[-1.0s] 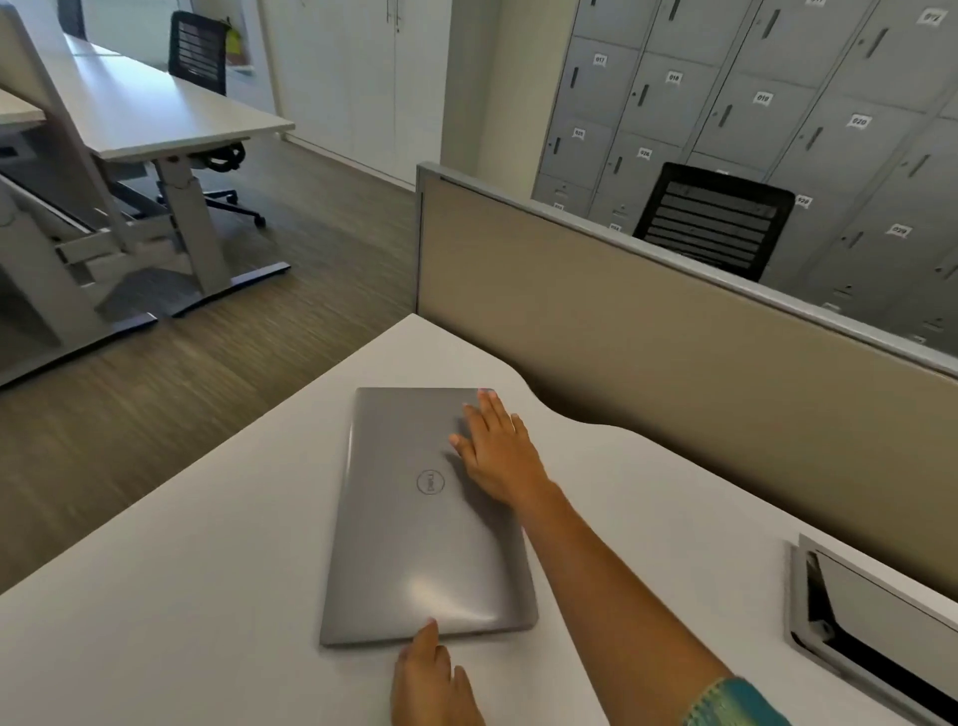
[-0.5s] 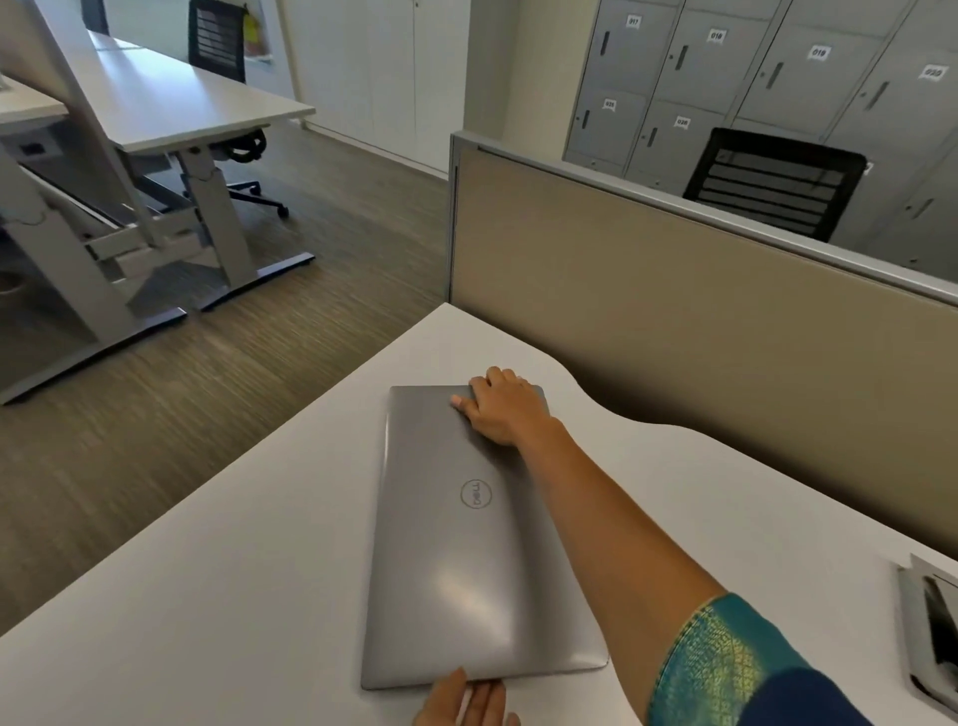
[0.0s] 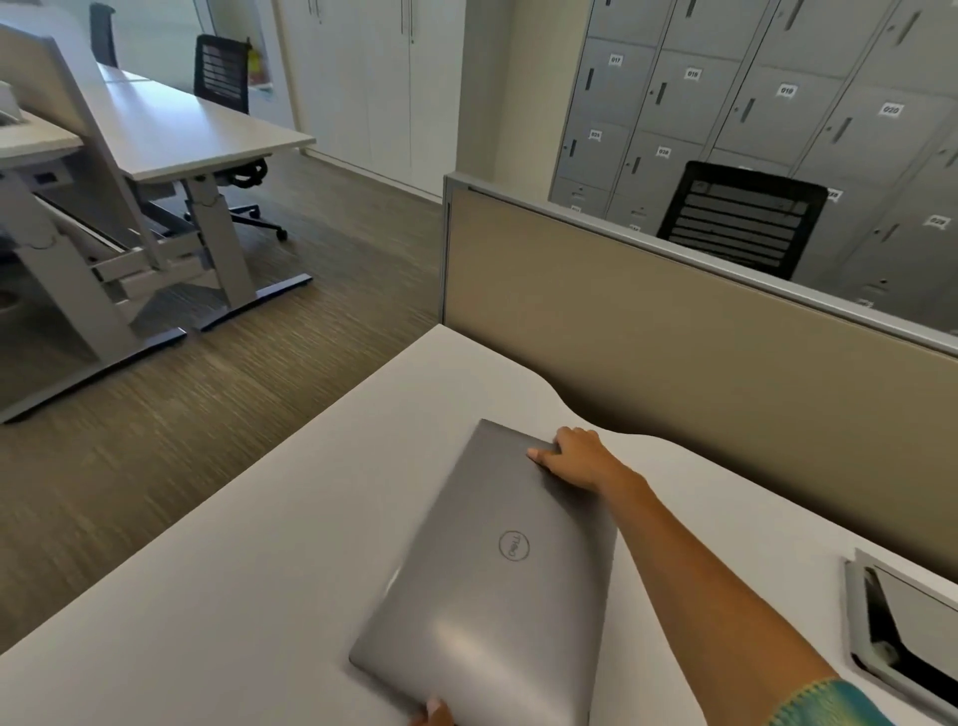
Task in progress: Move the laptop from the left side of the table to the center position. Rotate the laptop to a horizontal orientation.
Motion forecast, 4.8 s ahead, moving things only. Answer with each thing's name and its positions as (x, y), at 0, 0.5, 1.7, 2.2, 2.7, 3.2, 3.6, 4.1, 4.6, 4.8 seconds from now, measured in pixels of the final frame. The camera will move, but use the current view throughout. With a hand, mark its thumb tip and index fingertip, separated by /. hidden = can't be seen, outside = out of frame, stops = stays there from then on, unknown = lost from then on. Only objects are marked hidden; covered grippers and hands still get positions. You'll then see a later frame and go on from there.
silver Dell laptop: (509, 557) outside outside outside outside outside outside outside outside outside
right hand: (530, 448)/(557, 453) (795, 691)/outside outside unknown

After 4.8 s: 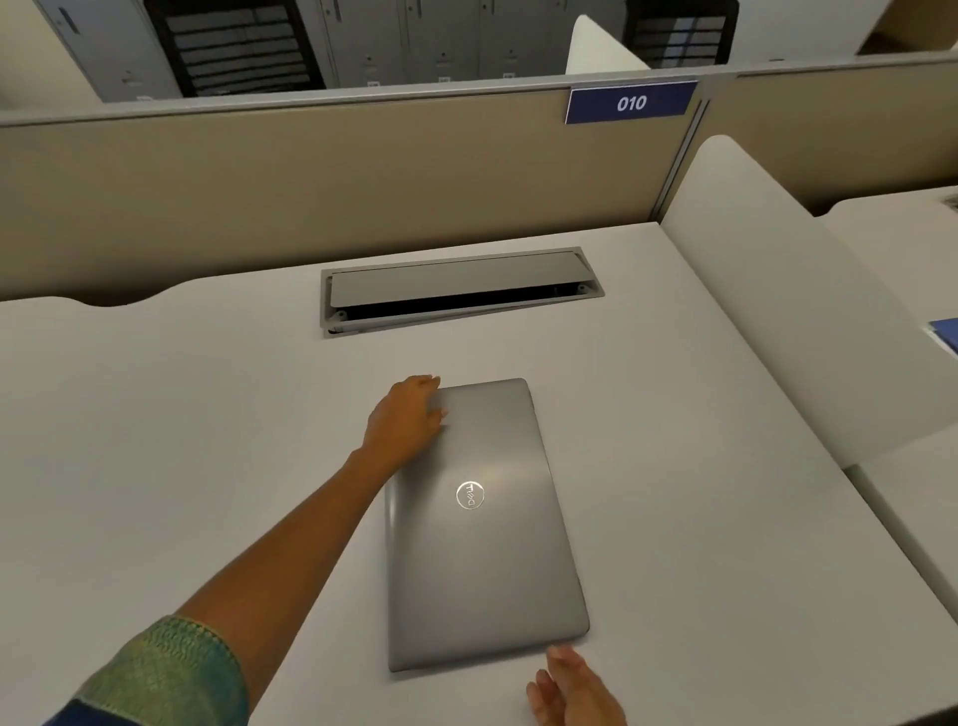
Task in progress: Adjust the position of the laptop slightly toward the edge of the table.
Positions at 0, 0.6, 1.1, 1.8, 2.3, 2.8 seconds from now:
silver Dell laptop: (472, 506) (473, 506) (477, 507) (484, 515) (482, 520) (483, 525)
left hand: (441, 409)/(434, 381) (467, 400)/(455, 384) (391, 456)/(381, 449) (370, 534)/(363, 526) (367, 548)/(366, 537) (371, 535)/(312, 510)
right hand: (539, 652)/(541, 645) (513, 636)/(516, 630) (592, 536)/(590, 520) (581, 485)/(584, 461) (583, 485)/(586, 464) (569, 488)/(587, 448)

